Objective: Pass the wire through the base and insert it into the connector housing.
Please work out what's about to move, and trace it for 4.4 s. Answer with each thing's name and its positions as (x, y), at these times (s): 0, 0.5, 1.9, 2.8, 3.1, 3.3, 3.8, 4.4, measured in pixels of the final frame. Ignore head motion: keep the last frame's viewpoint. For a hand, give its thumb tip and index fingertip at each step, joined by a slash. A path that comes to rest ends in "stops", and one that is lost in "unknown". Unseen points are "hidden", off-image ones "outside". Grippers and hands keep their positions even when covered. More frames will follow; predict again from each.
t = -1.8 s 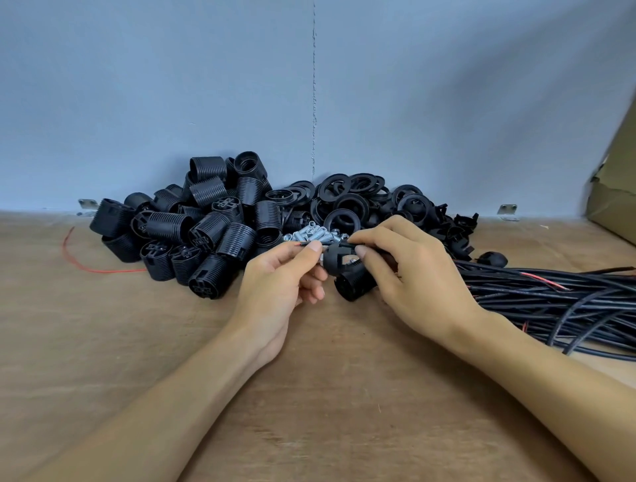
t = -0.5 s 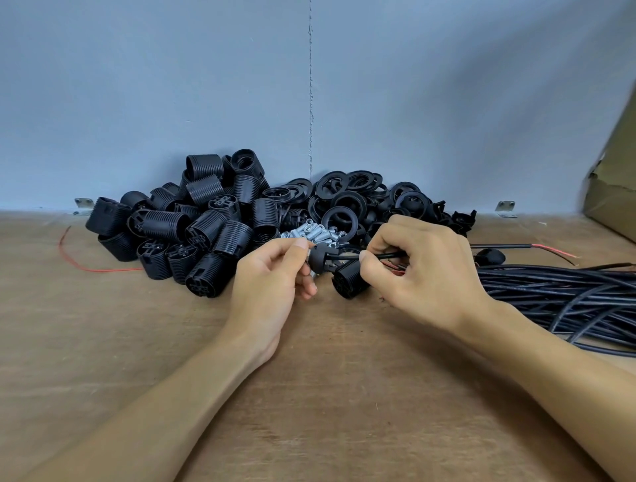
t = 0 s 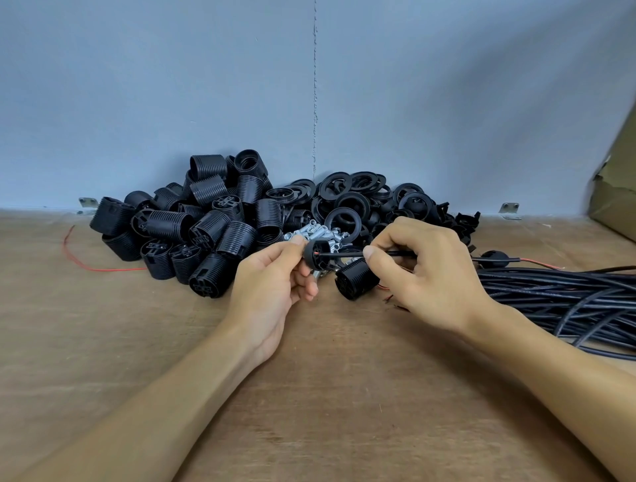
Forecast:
black cable with red and black wires: (402, 253) (394, 251) (372, 238) (271, 248) (266, 258) (267, 259) (242, 298) (367, 258)
black base cap with metal stem: (317, 254) (320, 258) (353, 241) (329, 240) (352, 248) (353, 248) (356, 246) (348, 268)
left hand: (302, 238)/(314, 260) (304, 239)/(318, 263) (334, 244)/(343, 240) (313, 237)/(324, 236) (333, 246)/(342, 250) (334, 249)/(344, 250) (360, 265)/(348, 295) (355, 273)/(360, 244)
right hand: (371, 247)/(376, 263) (366, 242)/(388, 267) (381, 228)/(368, 237) (392, 220)/(381, 236) (382, 226)/(362, 222) (370, 230)/(352, 232) (359, 253)/(358, 233) (352, 288)/(347, 228)

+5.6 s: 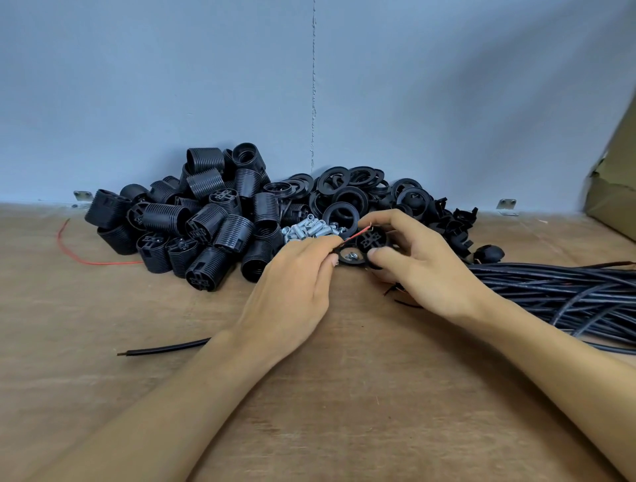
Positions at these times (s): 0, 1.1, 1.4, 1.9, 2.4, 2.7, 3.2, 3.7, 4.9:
black cable with red and black wires: (199, 343) (208, 335) (207, 334) (212, 330) (215, 329) stops
black threaded connector housing: (374, 244) (358, 265) (372, 254) (366, 261) (367, 270) (373, 261) (373, 253) (365, 257) (366, 257)
left hand: (331, 254)/(342, 245) (328, 255)/(335, 258) (328, 254)/(336, 257) (328, 248)/(336, 254) (338, 251)/(339, 252) (335, 249)/(343, 248) (331, 248)/(334, 256) (339, 252)/(344, 254) (339, 252)/(343, 269)
right hand: (371, 246)/(356, 226) (356, 279)/(343, 251) (363, 247)/(348, 233) (356, 248)/(346, 244) (351, 252)/(346, 251) (350, 257)/(345, 250) (362, 271)/(360, 208) (358, 278)/(355, 213) (357, 278)/(355, 212)

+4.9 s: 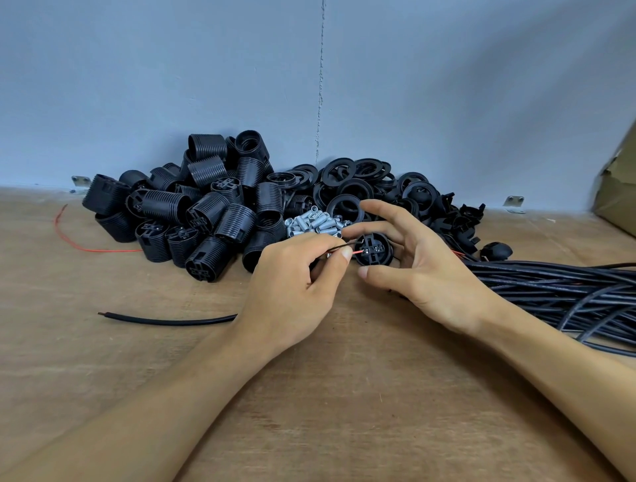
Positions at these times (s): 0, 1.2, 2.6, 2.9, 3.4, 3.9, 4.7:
black threaded connector housing: (374, 250) (375, 260) (375, 268) (375, 276) (375, 266) stops
left hand: (344, 245)/(348, 263) (339, 253)/(340, 257) (342, 263)/(347, 276) (347, 269)/(348, 278) (343, 262)/(346, 272) (338, 263)/(338, 280) (340, 265)/(338, 281)
right hand: (362, 273)/(361, 204) (356, 279)/(355, 223) (353, 282)/(350, 222) (354, 291)/(343, 231) (353, 280)/(350, 226) (354, 282)/(350, 229) (352, 285)/(345, 233)

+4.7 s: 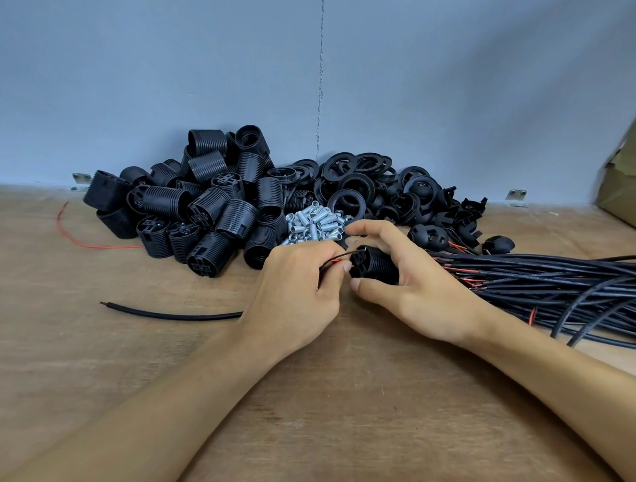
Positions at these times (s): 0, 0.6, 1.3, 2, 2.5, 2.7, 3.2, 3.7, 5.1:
left hand: (342, 260)/(340, 276) (341, 265)/(343, 275) (345, 241)/(352, 245) (340, 251)/(351, 246) (343, 253)/(352, 250) (344, 254)/(352, 251) (341, 257)/(346, 259) (344, 263)/(348, 264) (339, 267)/(342, 269)
right hand: (353, 279)/(346, 227) (354, 282)/(346, 235) (357, 275)/(352, 226) (362, 281)/(353, 225) (360, 284)/(350, 228) (359, 285)/(349, 228) (346, 279)/(344, 230) (351, 288)/(338, 238) (351, 283)/(341, 237)

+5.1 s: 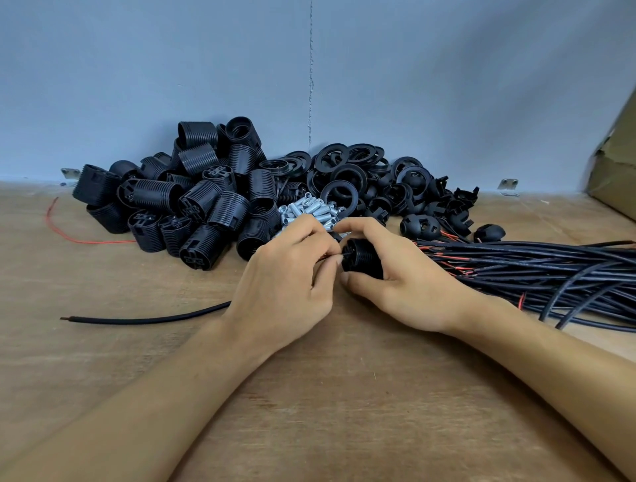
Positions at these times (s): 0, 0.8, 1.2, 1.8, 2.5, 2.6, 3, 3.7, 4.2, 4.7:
black cable with red and black wires: (207, 311) (210, 308) (209, 307) (192, 313) (194, 318) (195, 318) (196, 321) (157, 330) (145, 331) (162, 331)
black base cap with metal stem: hidden hidden hidden (304, 255) (315, 248) (317, 246) (326, 235) (335, 236) (337, 239) (338, 247)
black threaded connector housing: (363, 257) (359, 264) (365, 249) (378, 224) (386, 218) (388, 219) (372, 221) (366, 220) (358, 227) (361, 235)
left hand: (331, 257)/(335, 259) (334, 257)/(341, 258) (338, 253)/(342, 228) (294, 266)/(301, 232) (332, 261)/(318, 229) (336, 261)/(317, 229) (341, 246)/(338, 237) (329, 223)/(332, 220) (349, 249)/(352, 233) (352, 257)/(352, 261)
right hand: (344, 273)/(333, 227) (346, 281)/(327, 242) (343, 265)/(343, 213) (345, 235)/(358, 189) (382, 191)/(363, 207) (383, 195)/(366, 205) (371, 202)/(364, 207) (375, 206)/(361, 199) (366, 215)/(352, 205) (362, 222)/(347, 211)

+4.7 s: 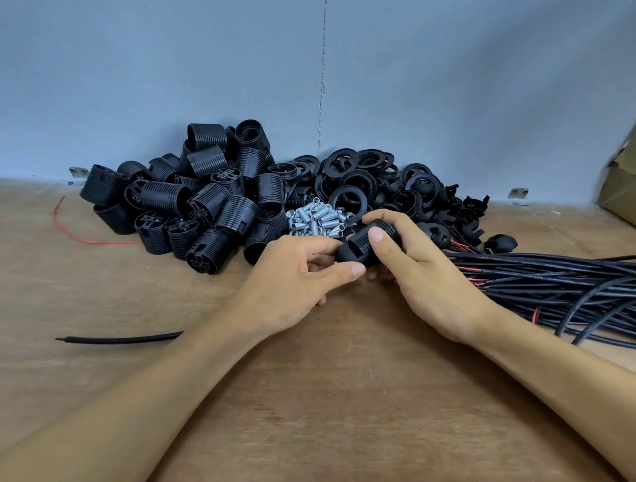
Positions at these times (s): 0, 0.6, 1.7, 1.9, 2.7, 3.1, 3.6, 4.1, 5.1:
black cable with red and black wires: (167, 337) (182, 336) (158, 330) (158, 329) (146, 338) (119, 370) (114, 385) (112, 388) (106, 387)
black base cap with metal stem: (348, 254) (349, 258) (354, 261) (354, 261) (343, 250) (321, 230) (310, 218) (312, 219) (317, 239)
black threaded connector housing: (371, 242) (367, 248) (372, 258) (372, 259) (362, 249) (345, 221) (328, 204) (330, 206) (344, 233)
black plastic ring: (361, 240) (361, 240) (361, 240) (361, 240) (361, 240) (361, 240) (358, 242) (359, 238) (364, 226)
left hand: (362, 265)/(362, 269) (367, 268)/(361, 275) (367, 260)/(370, 276) (368, 263)/(368, 277) (365, 253)/(369, 252) (338, 223)/(336, 221) (316, 208)/(320, 199) (320, 209)/(318, 200) (339, 248)/(334, 213)
right hand: (373, 229)/(358, 218) (382, 226)/(356, 225) (377, 219)/(383, 255) (378, 219)/(389, 258) (366, 223)/(358, 244) (395, 208)/(382, 186) (364, 247)/(360, 234) (371, 235)/(368, 235) (370, 246)/(366, 233)

